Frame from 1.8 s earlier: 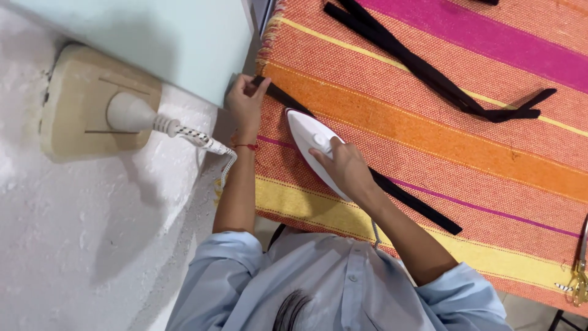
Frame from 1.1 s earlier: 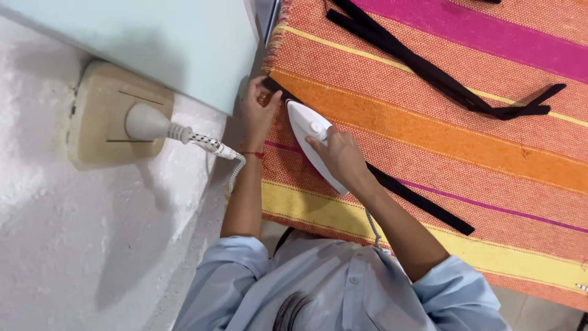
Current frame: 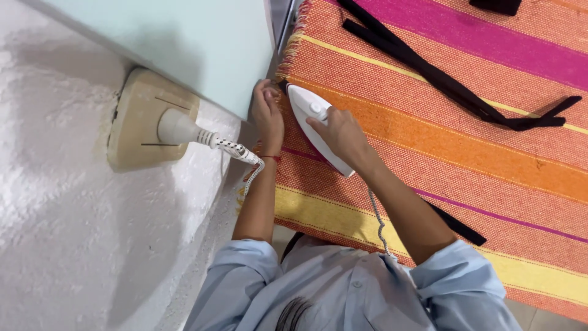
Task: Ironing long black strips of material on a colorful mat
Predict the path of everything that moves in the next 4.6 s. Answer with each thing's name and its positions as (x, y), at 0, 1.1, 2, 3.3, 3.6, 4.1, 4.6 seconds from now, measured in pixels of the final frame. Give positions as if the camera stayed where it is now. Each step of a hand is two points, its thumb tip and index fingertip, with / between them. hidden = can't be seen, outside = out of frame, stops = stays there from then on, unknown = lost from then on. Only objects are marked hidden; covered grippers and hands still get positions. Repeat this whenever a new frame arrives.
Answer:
white and magenta iron: (321, 127) (372, 180) (529, 281) stops
long black fabric strip: (377, 171) (375, 177) (403, 191) (522, 296) (529, 321) (536, 328) (521, 312)
left hand: (269, 92)/(270, 80) (281, 92)/(279, 81) (468, 253)/(469, 250) outside outside outside outside
right hand: (307, 122)/(324, 124) (367, 179)/(383, 186) (544, 276)/(537, 278) outside outside outside outside

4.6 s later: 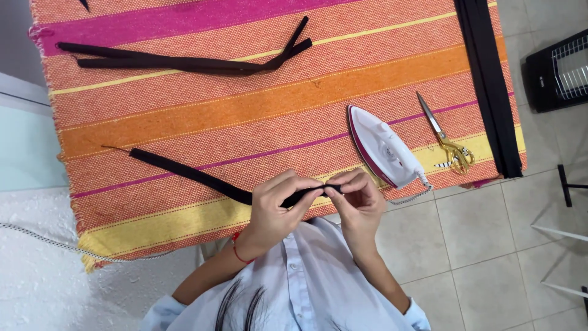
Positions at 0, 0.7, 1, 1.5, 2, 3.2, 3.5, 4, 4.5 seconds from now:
long black fabric strip: (231, 192) (228, 186) (226, 188) (226, 165) (204, 164) (199, 166) (201, 166) (207, 167) (208, 169)
left hand: (319, 189)/(321, 184) (311, 165)/(306, 163) (310, 166)/(307, 162) (191, 162)/(183, 159) (233, 161)/(234, 147) (299, 162)/(299, 161) (302, 164)/(300, 162) (306, 178)/(303, 179) (303, 184)/(302, 185)
right hand: (324, 189)/(341, 194) (327, 168)/(329, 165) (313, 177)/(314, 157) (304, 179)/(308, 160) (305, 180)/(307, 161) (310, 171)/(311, 162) (308, 170)/(308, 164) (313, 183)/(315, 177) (311, 189)/(315, 182)

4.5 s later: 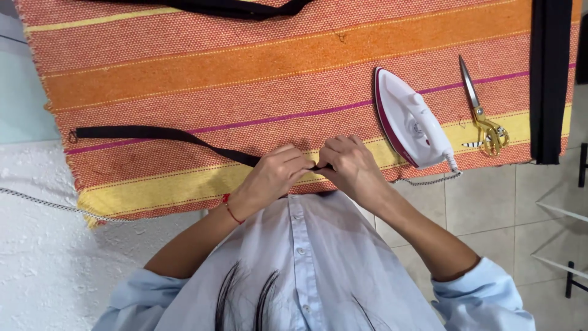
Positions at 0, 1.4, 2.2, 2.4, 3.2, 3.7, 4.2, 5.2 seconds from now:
white and magenta iron: (411, 119) (411, 119) (411, 119) (411, 119) (411, 119) (411, 119) (407, 119) (366, 162)
long black fabric strip: (204, 144) (214, 152) (211, 154) (214, 158) (215, 160) (218, 156) (210, 155) (223, 137)
left hand: (310, 169)/(309, 169) (311, 173)/(312, 170) (316, 146)/(311, 144) (317, 149)/(311, 147) (316, 149)/(309, 147) (313, 145)/(306, 142) (310, 146)/(304, 143) (186, 137)/(182, 130)
right hand: (318, 173)/(323, 166) (328, 173)/(334, 168) (360, 152)/(356, 143) (318, 176)/(330, 149) (337, 163)/(339, 147) (336, 165)/(335, 149) (404, 118)/(413, 133) (355, 176)/(368, 164)

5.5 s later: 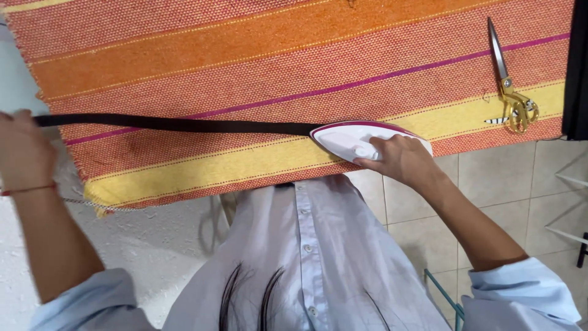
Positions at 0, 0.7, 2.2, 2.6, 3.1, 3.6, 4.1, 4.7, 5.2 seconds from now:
long black fabric strip: (184, 124) (194, 124) (204, 129) (213, 134) (218, 134) (216, 133) (217, 138) (216, 134) (216, 139)
left hand: (54, 120)/(51, 118) (270, 131)/(268, 127) (285, 129)/(282, 127) (283, 129)/(283, 123) (282, 133)/(282, 125) (282, 132)/(281, 127) (281, 128)/(278, 124) (281, 133)/(280, 127) (279, 134)/(279, 129)
right hand: (357, 163)/(371, 142) (365, 160)/(376, 145) (294, 168)/(290, 143) (280, 164)/(286, 134) (284, 153)/(291, 129) (289, 127)/(295, 131) (291, 134)/(294, 127) (287, 128)/(292, 126) (290, 137)/(293, 129)

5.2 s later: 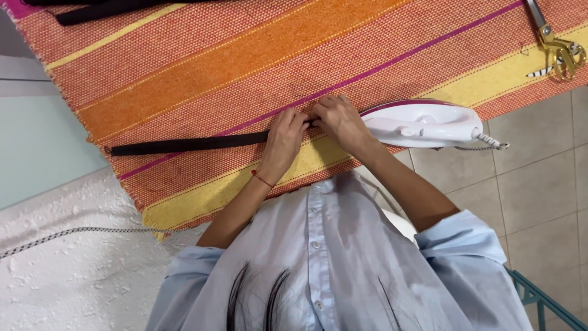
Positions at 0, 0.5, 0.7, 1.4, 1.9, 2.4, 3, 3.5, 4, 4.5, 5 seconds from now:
white and magenta iron: (420, 124) (420, 124) (420, 124) (402, 127) (374, 130) (370, 131) stops
long black fabric strip: (245, 139) (246, 142) (246, 141) (244, 144) (237, 142) (238, 142) (239, 129) (229, 135) (235, 132) (240, 136) (242, 142)
left hand: (307, 125)/(305, 120) (310, 126)/(308, 122) (309, 125)/(308, 122) (308, 127)/(306, 124) (307, 128)/(304, 123) (300, 127)/(296, 124) (192, 136)/(191, 130) (265, 130)/(262, 127) stops
right hand: (316, 126)/(318, 118) (319, 129)/(320, 117) (334, 125)/(334, 111) (391, 139)/(409, 129) (363, 143)/(380, 133) (360, 146)/(377, 135) (355, 149)/(373, 137) stops

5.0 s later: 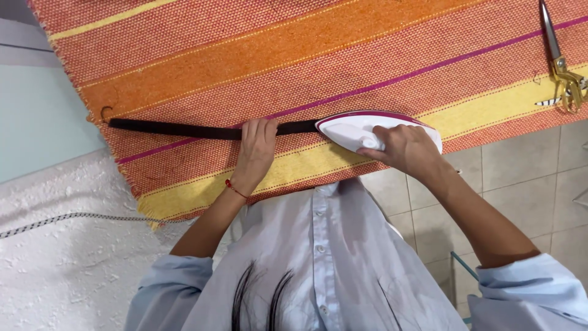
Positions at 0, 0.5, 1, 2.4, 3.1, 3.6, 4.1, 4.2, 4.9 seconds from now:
white and magenta iron: (379, 135) (378, 134) (373, 133) (348, 136) (348, 123) (345, 140) (351, 120) (352, 132) (385, 123)
right hand: (364, 151)/(380, 142) (363, 151)/(380, 142) (356, 148)/(375, 139) (329, 149)/(349, 141) (330, 135)/(352, 132) (327, 148)/(343, 142) (342, 126)/(350, 124) (346, 137)/(341, 128) (367, 128)/(390, 135)

